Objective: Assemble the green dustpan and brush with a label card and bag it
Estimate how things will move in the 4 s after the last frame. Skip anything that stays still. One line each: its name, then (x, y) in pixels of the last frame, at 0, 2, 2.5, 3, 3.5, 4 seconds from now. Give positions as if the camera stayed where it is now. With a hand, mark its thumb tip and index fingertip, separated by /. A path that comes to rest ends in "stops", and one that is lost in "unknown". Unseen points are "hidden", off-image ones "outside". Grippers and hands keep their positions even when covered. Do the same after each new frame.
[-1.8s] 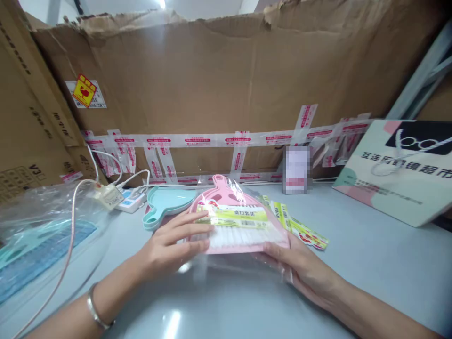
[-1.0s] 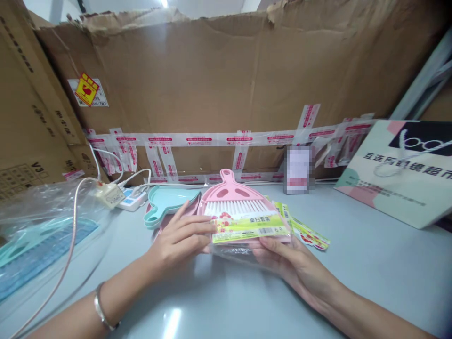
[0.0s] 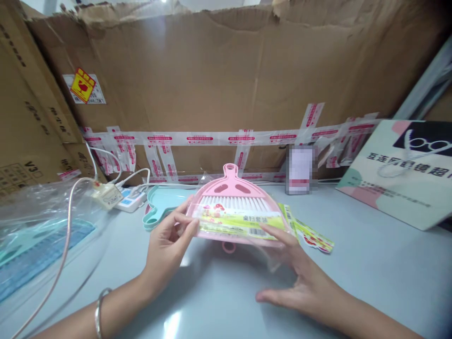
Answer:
bagged pink dustpan and brush set: (236, 209) hidden hidden (409, 255) stops
green dustpan: (168, 201) (168, 201) (173, 198) (202, 194) (227, 276) (234, 250)
left hand: (195, 221)/(194, 229) (190, 220)/(206, 223) (172, 208)/(173, 211) (164, 211)/(172, 216) (188, 239)/(200, 241) (207, 231)/(209, 210)

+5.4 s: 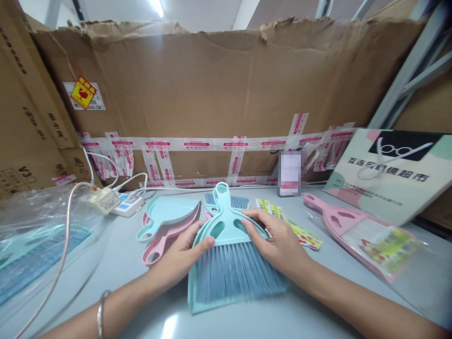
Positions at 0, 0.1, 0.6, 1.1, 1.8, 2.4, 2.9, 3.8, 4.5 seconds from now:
green dustpan: (234, 262) (237, 264) (244, 274) (248, 279) (246, 280) (240, 276) (229, 247) (214, 228) (214, 221)
green brush with blue bristles: (232, 245) (234, 247) (242, 260) (245, 264) (243, 265) (236, 261) (225, 234) (209, 214) (208, 209)
yellow-green label card: (277, 212) (277, 212) (277, 212) (277, 212) (277, 212) (279, 223) (284, 191) (222, 236) (225, 229)
left hand: (213, 235)/(216, 222) (220, 242)/(219, 228) (224, 250)/(228, 230) (226, 254)/(230, 232) (226, 253)/(228, 235) (221, 246)/(224, 235) (207, 226)/(208, 212) (196, 218)/(195, 209) (204, 226)/(189, 208)
right hand: (244, 222)/(238, 220) (244, 223)/(243, 224) (239, 214)/(232, 220) (240, 220)/(235, 229) (237, 222)/(237, 232) (275, 207)/(279, 202) (294, 178)/(298, 181) (242, 212)/(251, 213) (238, 231)/(228, 225)

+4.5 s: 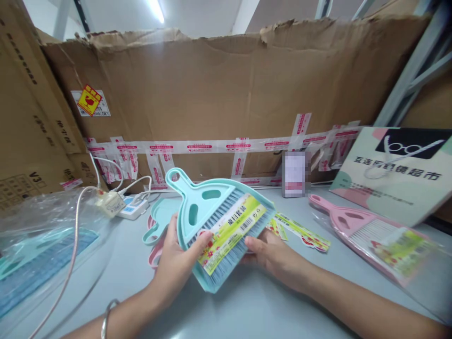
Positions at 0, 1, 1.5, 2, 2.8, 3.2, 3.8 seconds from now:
green dustpan: (219, 224) (237, 226) (241, 223) (244, 223) (234, 265) (240, 251) (242, 225)
green brush with blue bristles: (212, 212) (229, 213) (233, 210) (235, 209) (223, 254) (234, 229) (237, 211)
yellow-green label card: (230, 232) (246, 232) (251, 229) (260, 231) (245, 265) (250, 249) (253, 226)
clear plastic bag: hidden (18, 237) (47, 227) (93, 211) (191, 201) (217, 209) (233, 198)
right hand: (242, 234)/(232, 227) (248, 224)/(242, 212) (250, 223)/(244, 211) (258, 222)/(250, 205) (246, 249)/(234, 239) (246, 242)/(238, 235) (256, 223)/(248, 216)

